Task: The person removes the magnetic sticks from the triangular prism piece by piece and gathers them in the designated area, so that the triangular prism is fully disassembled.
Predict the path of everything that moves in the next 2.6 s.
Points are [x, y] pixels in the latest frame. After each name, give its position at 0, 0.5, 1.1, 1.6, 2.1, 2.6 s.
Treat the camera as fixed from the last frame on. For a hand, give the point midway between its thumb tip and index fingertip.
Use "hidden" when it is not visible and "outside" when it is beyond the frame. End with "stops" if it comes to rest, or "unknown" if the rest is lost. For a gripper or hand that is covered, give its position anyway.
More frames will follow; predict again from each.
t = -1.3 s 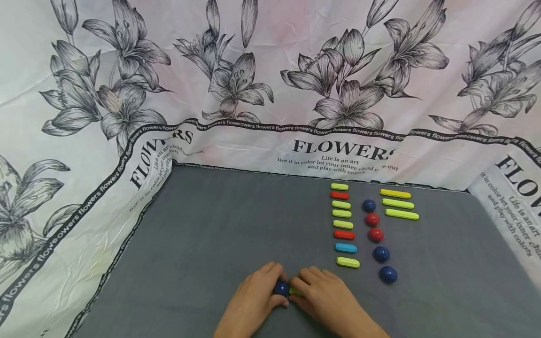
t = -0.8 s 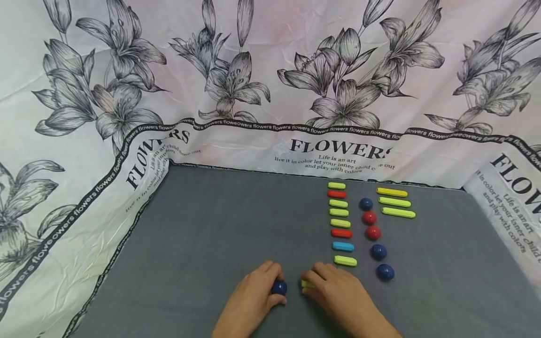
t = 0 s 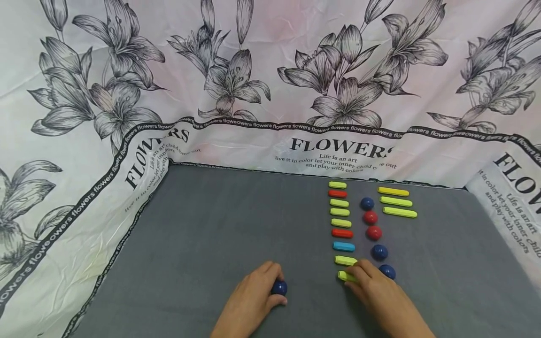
left hand: [289, 294] [289, 293] [290, 292] [291, 292] [290, 289] [286, 280]
right hand: [347, 280] [346, 282] [348, 279] [324, 281] [287, 284] [284, 294]

